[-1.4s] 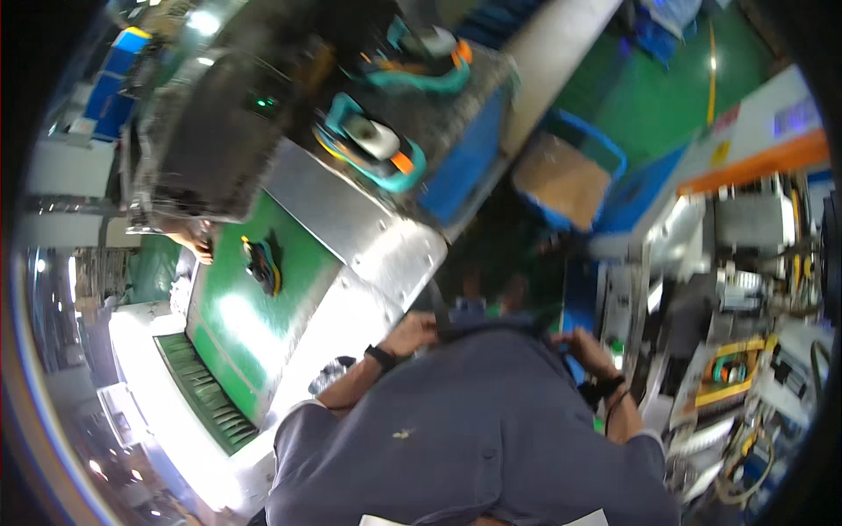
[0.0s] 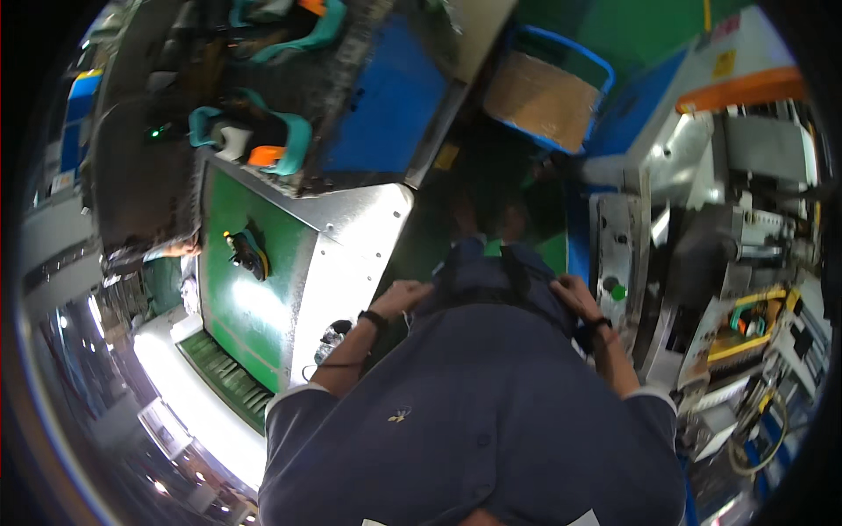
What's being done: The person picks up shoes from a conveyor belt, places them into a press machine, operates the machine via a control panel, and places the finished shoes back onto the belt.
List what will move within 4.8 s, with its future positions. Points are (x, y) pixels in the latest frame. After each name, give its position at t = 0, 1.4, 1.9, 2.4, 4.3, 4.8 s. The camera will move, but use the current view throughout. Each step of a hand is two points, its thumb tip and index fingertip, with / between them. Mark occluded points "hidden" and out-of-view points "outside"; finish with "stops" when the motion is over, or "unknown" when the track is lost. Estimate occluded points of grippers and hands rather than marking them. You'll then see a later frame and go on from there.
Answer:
black and teal sneaker: (287, 26) (287, 26) (281, 32) (372, 19) (744, 311) (749, 310)
black and teal sneaker: (750, 320) (750, 320) (750, 320) (750, 320) (732, 280) (680, 194)
left hand: (428, 292)/(422, 298) (438, 229)/(444, 210) (440, 249)/(456, 249) (460, 287)/(473, 269) (720, 284)/(721, 260) (629, 217)/(653, 184)
right hand: (553, 286)/(557, 289) (349, 1)/outside (277, 40)/(275, 6) (373, 72)/outside (756, 312)/(757, 323) (811, 351)/(808, 364)

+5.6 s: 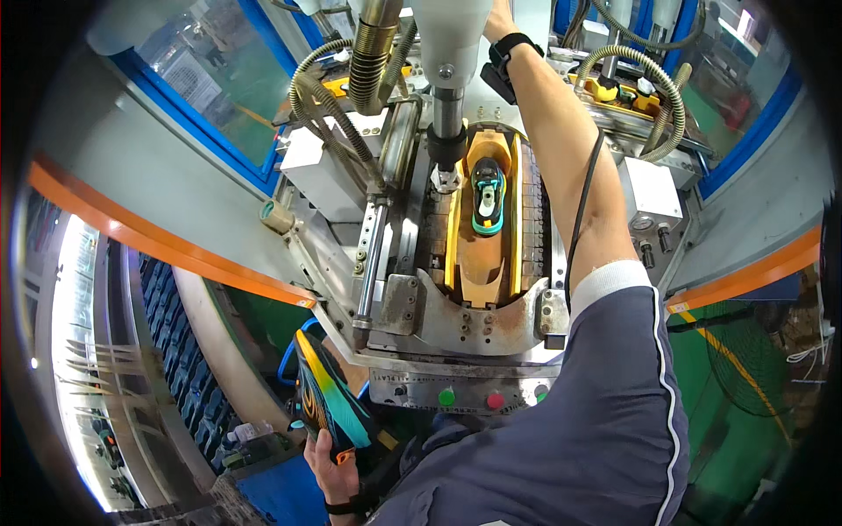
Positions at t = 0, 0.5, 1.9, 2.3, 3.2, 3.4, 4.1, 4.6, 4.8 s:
black and teal sneaker: (329, 394) (343, 406) (368, 482) (358, 471) (452, 384) (443, 388) (396, 401) (414, 397) (385, 421)
left hand: (321, 433)/(318, 417) (338, 442)/(337, 423) (376, 511)/(373, 505) (362, 497)/(357, 486) (433, 433)/(429, 423) (429, 434)/(424, 425) (384, 447)/(389, 431) (396, 441)/(395, 419) (388, 473)/(381, 448)
right hand: outside outside (422, 381)/(423, 380) (422, 384)/(420, 379) unknown

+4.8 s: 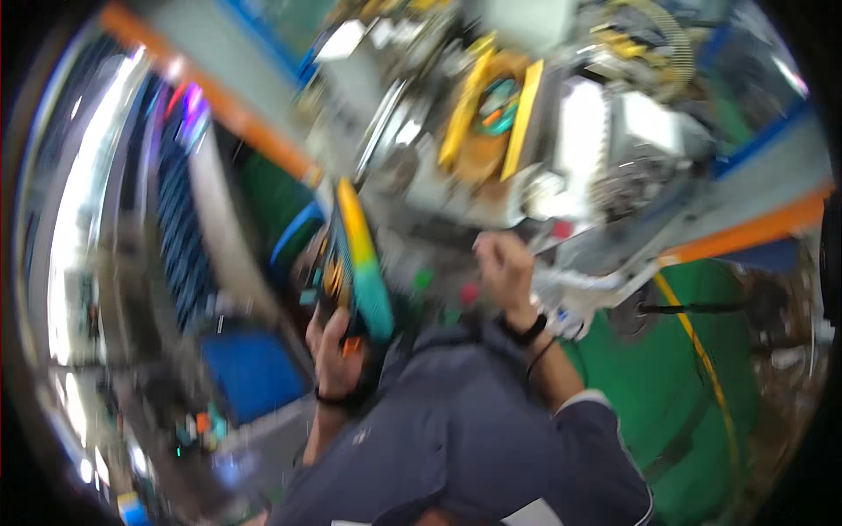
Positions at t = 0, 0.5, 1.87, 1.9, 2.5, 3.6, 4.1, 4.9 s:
black and teal sneaker: (201, 429) (201, 429) (201, 429) (201, 429) (201, 429) hidden hidden (215, 406)
black and teal sneaker: (351, 267) (307, 348) (341, 346) (341, 352) (346, 470) (291, 495) (284, 503) (284, 503)
black and teal sneaker: (318, 504) (318, 504) (318, 504) (318, 504) (318, 504) (318, 504) (321, 506) (336, 502)
left hand: (339, 320)/(340, 295) (301, 383)/(303, 376) (341, 377)/(334, 361) (342, 383)/(333, 368) (347, 477)/(353, 470) (287, 492)/(299, 500) (324, 499)/(328, 507) (334, 485)/(343, 504)
right hand: (485, 245)/(486, 242) (404, 267)/(404, 264) (390, 296)/(385, 293) (389, 295)/(384, 293) (205, 395)/(197, 388) (213, 391)/(188, 365) (209, 392)/(188, 366) (204, 389)/(188, 365)

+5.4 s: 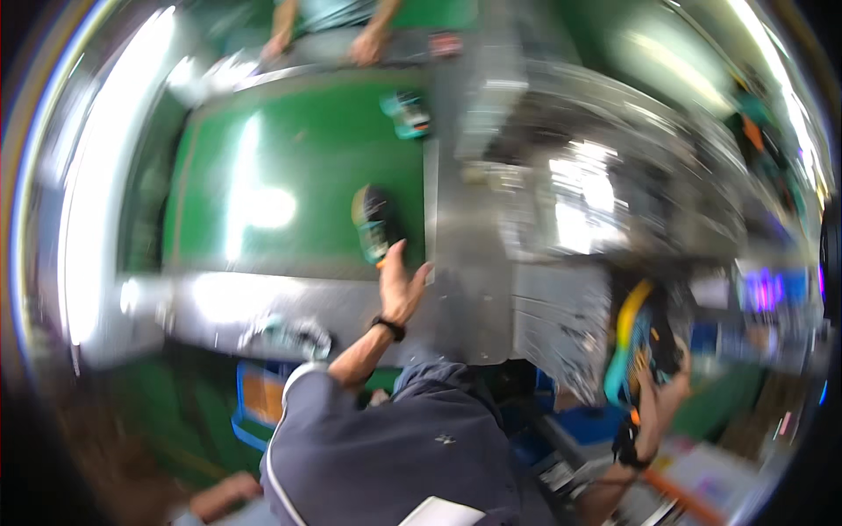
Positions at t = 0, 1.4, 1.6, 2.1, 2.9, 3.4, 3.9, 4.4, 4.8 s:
black and teal sneaker: (642, 348) outside outside outside outside hidden hidden hidden hidden
black and teal sneaker: hidden outside outside outside (570, 490) (466, 326) (390, 218) (383, 228) (383, 228)
black and teal sneaker: hidden hidden hidden hidden hidden hidden (768, 124) (748, 95) (791, 165)
left hand: (425, 268)/(401, 243) outside outside outside (556, 488)/(556, 476) (466, 328)/(461, 318) (398, 231)/(380, 222) (399, 245)/(369, 228) (535, 365)/(543, 346)
right hand: (644, 363)/(672, 335) outside outside outside (541, 480)/(545, 479) (590, 481)/(594, 479) (794, 246)/(803, 238) (758, 91)/(750, 94) unknown

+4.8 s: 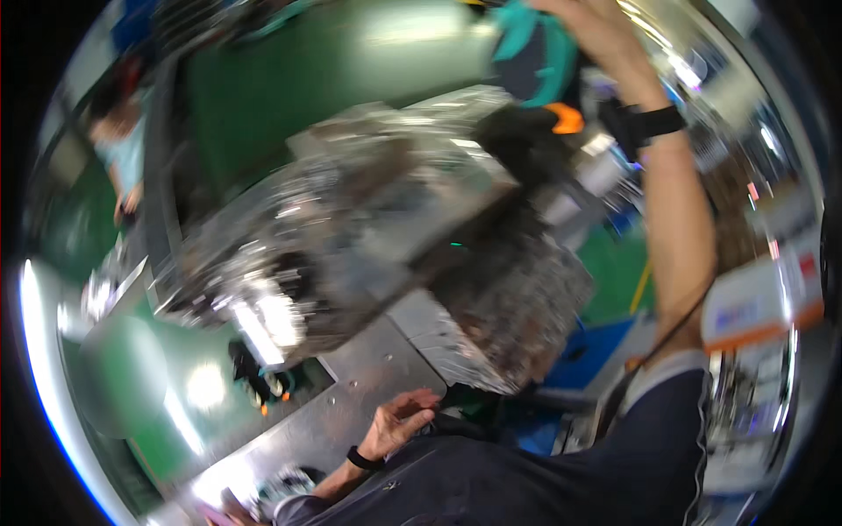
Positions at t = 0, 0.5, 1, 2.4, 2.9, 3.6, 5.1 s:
black and teal sneaker: (537, 55) (684, 395) (645, 523) (633, 483) (648, 488) (648, 488) hidden
black and teal sneaker: hidden hidden outside (684, 475) (674, 469) (650, 507) (247, 370)
left hand: (429, 416)/(429, 393) (614, 432)/(628, 407) outside/(645, 516) (641, 468)/(639, 454) (615, 453)/(611, 445) (594, 440)/(593, 424) (284, 365)/(266, 364)
right hand: (544, 2)/outside (654, 434)/(726, 410) outside (642, 482)/(642, 489) (588, 469)/(592, 465) (526, 497)/(521, 467) (469, 30)/(474, 14)

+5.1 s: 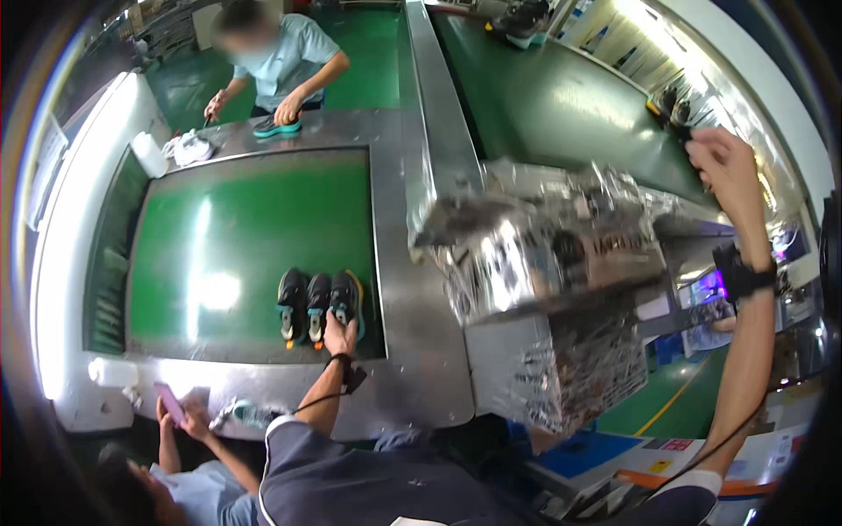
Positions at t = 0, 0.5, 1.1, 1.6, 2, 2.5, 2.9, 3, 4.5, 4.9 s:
black and teal sneaker: (346, 302) (324, 205) (318, 195) stops
black and teal sneaker: (672, 112) (531, 30) (671, 53) (654, 515) outside outside outside outside outside outside
black and teal sneaker: hidden hidden hidden outside outside outside outside outside (544, 515) (504, 500)
left hand: (353, 321)/(334, 310) (333, 217)/(317, 212) (478, 423)/(485, 409) outside/(663, 493) outside outside outside outside (535, 518)/(528, 515) (494, 504)/(487, 498)
right hand: (694, 146)/(695, 134) (563, 20)/(516, 4) (687, 75)/(695, 37) outside/(674, 524) outside unknown

